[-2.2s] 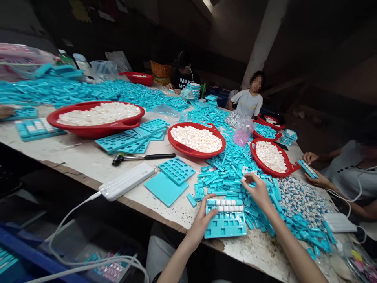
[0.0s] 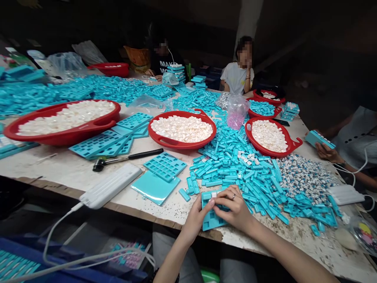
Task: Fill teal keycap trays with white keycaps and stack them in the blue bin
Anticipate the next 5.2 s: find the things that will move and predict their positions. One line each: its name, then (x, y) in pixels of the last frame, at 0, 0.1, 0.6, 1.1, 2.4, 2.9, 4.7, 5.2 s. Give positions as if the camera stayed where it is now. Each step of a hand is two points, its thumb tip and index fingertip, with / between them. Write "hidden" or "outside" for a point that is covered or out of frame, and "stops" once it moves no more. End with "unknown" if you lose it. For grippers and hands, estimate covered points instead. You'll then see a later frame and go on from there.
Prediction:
teal keycap tray with rows of white keycaps: (216, 210) (216, 210) (217, 211) (218, 211) (222, 207) (226, 207) (228, 212) (227, 214)
left hand: (214, 199)/(214, 191) (214, 200)/(215, 191) (219, 205)/(217, 194) (217, 202)/(215, 192) (218, 200)/(215, 193) (221, 203)/(216, 194) (220, 212)/(219, 205) (222, 210)/(215, 205)
right hand: (214, 204)/(211, 202) (215, 204)/(211, 202) (217, 206)/(213, 204) (216, 206)/(212, 203) (279, 165)/(275, 163) (283, 166)/(281, 163) unknown

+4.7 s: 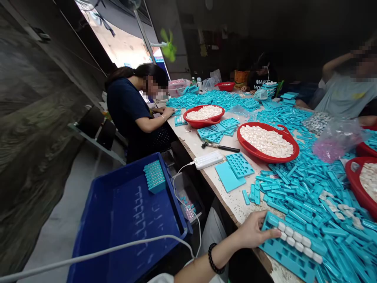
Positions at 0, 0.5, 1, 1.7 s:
teal keycap tray with rows of white keycaps: (292, 246) (292, 247) (290, 237) (289, 233)
left hand: (284, 238)/(280, 229) (289, 238)/(277, 226) (285, 226)/(282, 215) (283, 223)/(280, 216)

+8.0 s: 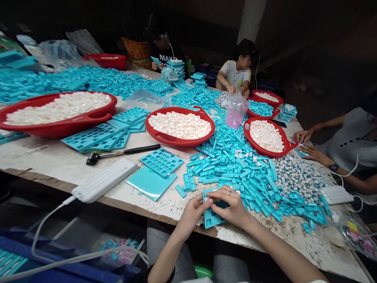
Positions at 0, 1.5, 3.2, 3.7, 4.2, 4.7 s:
left hand: (212, 199)/(216, 194) (209, 199)/(205, 193) unknown
right hand: (211, 202)/(206, 195) (210, 204)/(201, 196) (251, 175)/(249, 175) (214, 207)/(207, 203) (210, 209)/(204, 206) (211, 205)/(207, 202)

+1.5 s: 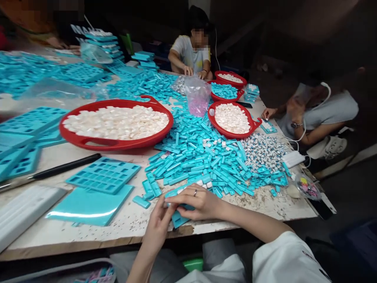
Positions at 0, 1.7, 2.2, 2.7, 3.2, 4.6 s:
teal keycap tray with rows of white keycaps: (183, 204) hidden (193, 197) (190, 200) stops
right hand: (178, 207)/(164, 202) (217, 164)/(216, 164) (180, 210)/(170, 209) (177, 212)/(169, 212) (179, 208)/(172, 206) (182, 208)/(174, 207)

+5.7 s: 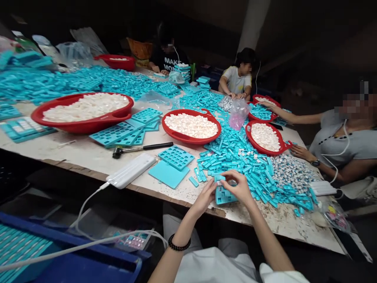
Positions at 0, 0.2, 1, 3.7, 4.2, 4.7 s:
teal keycap tray with rows of white keycaps: (226, 189) (228, 190) (235, 204) (233, 203) (233, 200) hidden
left hand: (217, 183)/(219, 176) (218, 182)/(218, 174) (228, 187)/(231, 187) unknown
right hand: (221, 180)/(219, 176) (230, 189)/(229, 184) (237, 205)/(237, 197) (229, 202)/(230, 191) (230, 203)/(230, 194) (265, 189)/(259, 182)

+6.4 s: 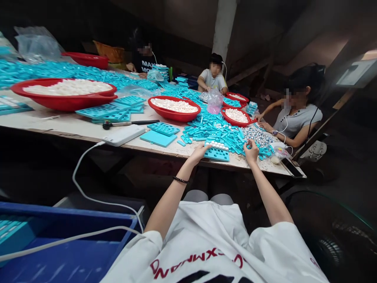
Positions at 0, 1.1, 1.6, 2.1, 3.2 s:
right hand: (245, 143)/(245, 141) (216, 144)/(216, 144) (211, 148)/(211, 148) stops

